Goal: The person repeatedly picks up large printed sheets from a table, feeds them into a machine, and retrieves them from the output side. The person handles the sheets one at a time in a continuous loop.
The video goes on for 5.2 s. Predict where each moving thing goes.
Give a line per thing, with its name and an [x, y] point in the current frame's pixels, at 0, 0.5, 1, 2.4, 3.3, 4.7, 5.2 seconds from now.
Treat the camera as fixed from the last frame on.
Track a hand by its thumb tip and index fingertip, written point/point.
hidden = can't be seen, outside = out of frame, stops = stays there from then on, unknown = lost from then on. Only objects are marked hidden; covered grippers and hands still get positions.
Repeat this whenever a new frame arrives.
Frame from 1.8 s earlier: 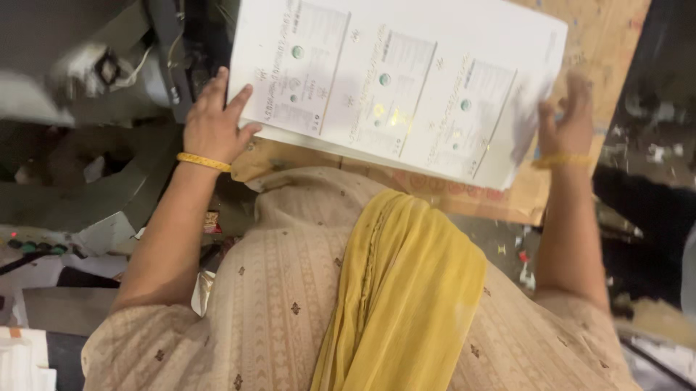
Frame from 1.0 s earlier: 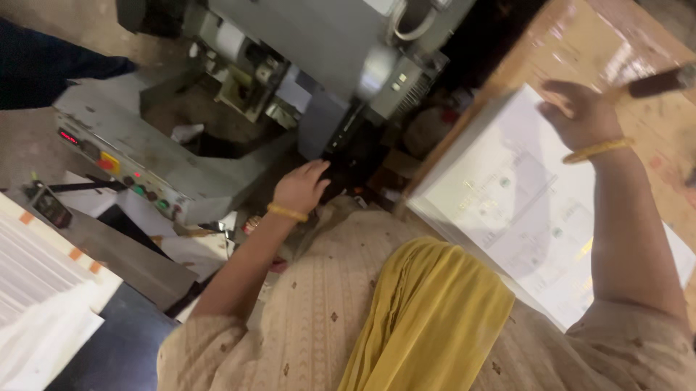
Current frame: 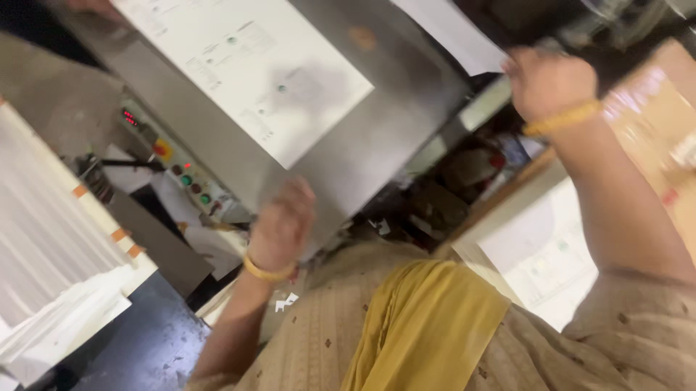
white printed sheet with gold foil: [455, 28] [611, 280] [581, 280] [576, 234] hidden hidden hidden
white printed sheet with gold foil: hidden hidden hidden outside [569, 215] [647, 249] [647, 249]
left hand: [306, 207]/[303, 189] [412, 203]/[441, 185] [414, 213]/[428, 191] [343, 237]/[344, 225] [445, 211]/[463, 177] [390, 235]/[389, 224] [426, 200]/[432, 179]
right hand: [513, 67]/[521, 64] [634, 359]/[664, 350] [572, 353]/[610, 352] outside [611, 339]/[626, 325] unknown

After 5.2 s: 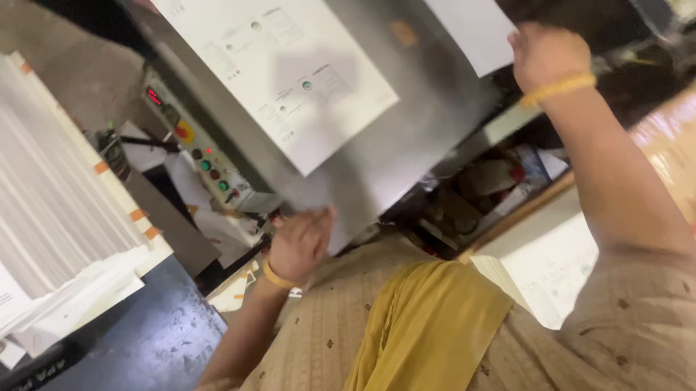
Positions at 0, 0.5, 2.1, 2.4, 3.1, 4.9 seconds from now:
white printed sheet with gold foil: [474, 28] [615, 234] [572, 256] [572, 256] [572, 256] hidden
white printed sheet with gold foil: hidden hidden hidden hidden [612, 132] [527, 250]
left hand: [323, 224]/[327, 206] [418, 166]/[444, 150] [305, 231]/[304, 221] [328, 226]/[329, 216] [426, 84]/[461, 65] [285, 195]/[286, 183]

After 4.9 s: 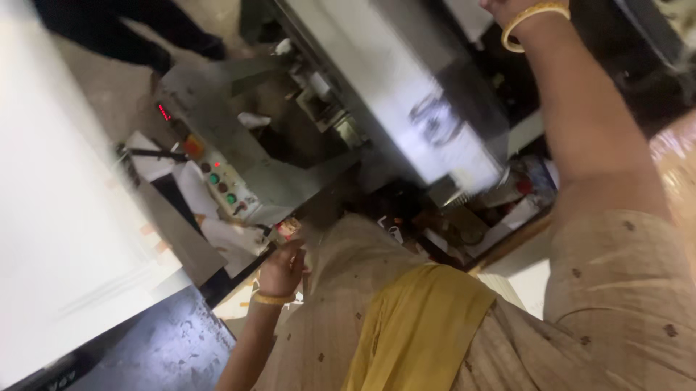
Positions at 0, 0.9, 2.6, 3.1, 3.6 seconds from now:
white printed sheet with gold foil: [470, 16] [552, 216] [555, 264] stops
white printed sheet with gold foil: hidden hidden hidden [500, 35] [636, 246]
left hand: [301, 250]/[301, 239] [385, 183]/[401, 163] [319, 254]/[317, 242] [340, 215]/[343, 200] [453, 181]/[482, 167]
right hand: [486, 0]/outside outside unknown

